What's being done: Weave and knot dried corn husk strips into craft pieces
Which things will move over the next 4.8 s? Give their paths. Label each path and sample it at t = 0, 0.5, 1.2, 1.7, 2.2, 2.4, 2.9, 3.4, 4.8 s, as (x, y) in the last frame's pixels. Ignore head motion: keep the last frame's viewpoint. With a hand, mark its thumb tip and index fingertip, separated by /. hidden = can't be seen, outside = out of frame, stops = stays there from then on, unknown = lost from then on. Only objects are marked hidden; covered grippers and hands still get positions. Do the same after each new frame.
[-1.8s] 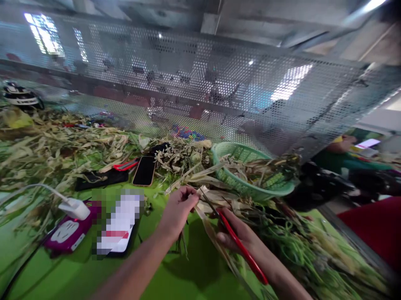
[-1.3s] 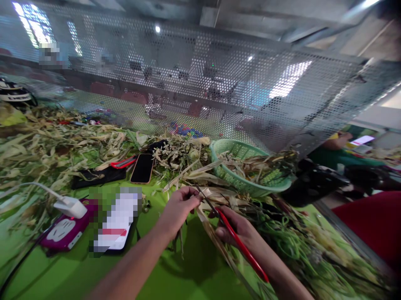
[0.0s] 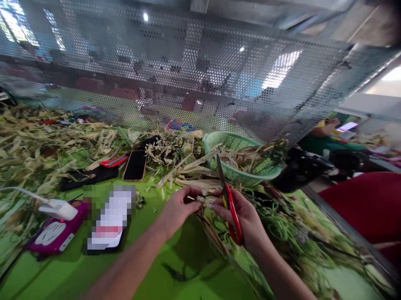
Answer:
red-handled scissors: (229, 203) (230, 201) (220, 217) (216, 222) (220, 222) (216, 224) (215, 226) (219, 216) (232, 205)
knotted corn husk piece: (206, 202) (207, 205) (186, 187) (190, 189) (191, 191) (191, 193) (190, 194) (184, 187) (196, 200)
left hand: (204, 202)/(202, 194) (215, 213)/(214, 207) (191, 183)/(191, 182) (194, 186)/(193, 185) (192, 183)/(188, 184) (196, 186)/(192, 185) (197, 189)/(193, 190) (193, 186)/(190, 185) (204, 198)/(201, 201)
right hand: (214, 205)/(216, 191) (215, 205)/(217, 191) (207, 215)/(206, 192) (203, 217)/(201, 198) (209, 218)/(202, 198) (202, 217)/(198, 198) (201, 216)/(197, 200) (203, 214)/(203, 204) (213, 207)/(218, 195)

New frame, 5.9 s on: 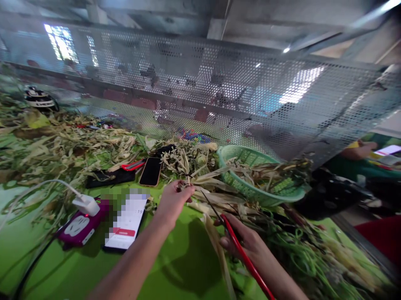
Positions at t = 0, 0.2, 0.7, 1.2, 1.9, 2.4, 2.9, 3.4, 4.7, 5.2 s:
red-handled scissors: (233, 237) (234, 236) (234, 235) (234, 233) (238, 245) stops
knotted corn husk piece: (186, 185) (188, 186) (188, 185) (188, 184) (215, 210) (218, 220) (226, 223) (227, 216) (202, 200) (210, 210)
left hand: (195, 186)/(192, 188) (197, 188)/(195, 190) (197, 190)/(196, 190) (197, 189)/(195, 191) (218, 211)/(218, 206) (223, 217)/(220, 216) (228, 228)/(229, 223) (229, 219)/(228, 216) (209, 202)/(206, 203) (209, 204)/(206, 203)
right hand: (219, 237)/(214, 223) (219, 235)/(216, 227) (219, 235)/(218, 232) (219, 231)/(219, 231) (233, 217)/(228, 208) (224, 224)/(223, 232) (232, 217)/(230, 216) (237, 214)/(235, 208) (227, 222)/(223, 227) (237, 218)/(234, 220)

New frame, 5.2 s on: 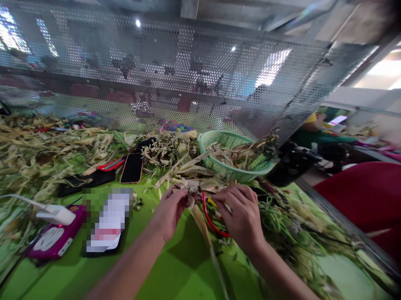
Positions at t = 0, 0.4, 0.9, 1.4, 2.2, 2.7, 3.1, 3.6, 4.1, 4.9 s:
knotted corn husk piece: (190, 195) (189, 193) (205, 199) (205, 204) (209, 200) (209, 201) (208, 199) (206, 202) (206, 201) (203, 199)
left hand: (189, 189)/(187, 189) (192, 196)/(190, 195) (208, 204)/(205, 205) (208, 206)/(208, 205) (208, 203)/(206, 205) (208, 205)/(206, 207) (207, 204)/(207, 202) (206, 203)/(203, 205) (208, 206)/(206, 207) (205, 203)/(201, 205)
right hand: (215, 197)/(213, 200) (220, 196)/(215, 190) (218, 201)/(212, 190) (209, 200)/(214, 204) (216, 198)/(213, 204) (213, 196)/(212, 198) (213, 196)/(212, 198) (209, 201)/(213, 198) (209, 200)/(212, 198) (209, 199)/(213, 195)

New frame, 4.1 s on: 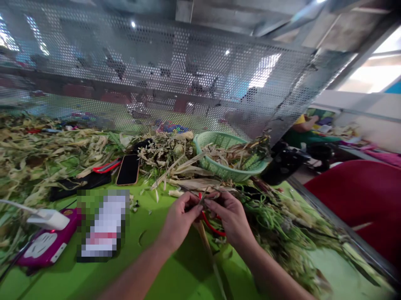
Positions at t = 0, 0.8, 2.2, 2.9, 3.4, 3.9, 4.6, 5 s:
knotted corn husk piece: (202, 201) (200, 199) (195, 205) (201, 196) (204, 199) (202, 201) (193, 196) (195, 202)
left hand: (204, 205)/(203, 207) (202, 203)/(198, 205) (197, 196)/(197, 200) (199, 199)/(198, 199) (199, 198)/(202, 203) (200, 199)/(202, 202) (193, 196)/(192, 201) (193, 192)/(194, 196)
right hand: (206, 200)/(209, 198) (206, 199)/(210, 195) (203, 198)/(202, 193) (205, 196)/(203, 198) (211, 196)/(211, 196) (207, 199)/(204, 194) (207, 200)/(203, 196) (198, 205)/(201, 206)

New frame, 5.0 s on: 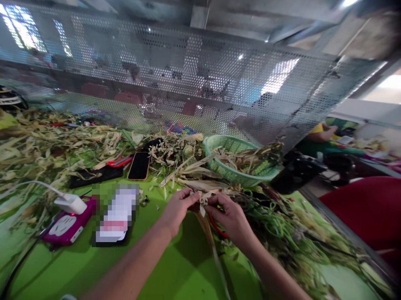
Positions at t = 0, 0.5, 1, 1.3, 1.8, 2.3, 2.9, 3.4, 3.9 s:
knotted corn husk piece: (203, 202) (208, 197) (204, 194) (206, 198) (207, 198) (208, 201) (208, 203) (202, 188) (197, 193)
long corn husk strip: (212, 245) (212, 245) (212, 245) (212, 245) (211, 251) (208, 253) (178, 252) stops
left hand: (203, 192)/(203, 196) (209, 197)/(206, 198) (206, 196)/(205, 196) (210, 202)/(209, 204) (210, 201)/(208, 202) (217, 207)/(212, 203) (218, 212)/(217, 203) (207, 199)/(204, 196) (201, 193)/(198, 191)
right hand: (206, 205)/(208, 206) (210, 200)/(211, 200) (209, 201)/(209, 202) (214, 199)/(212, 196) (214, 199)/(213, 193) (213, 201)/(212, 198) (215, 199)/(212, 197) (218, 195)/(213, 192) (206, 206)/(208, 207)

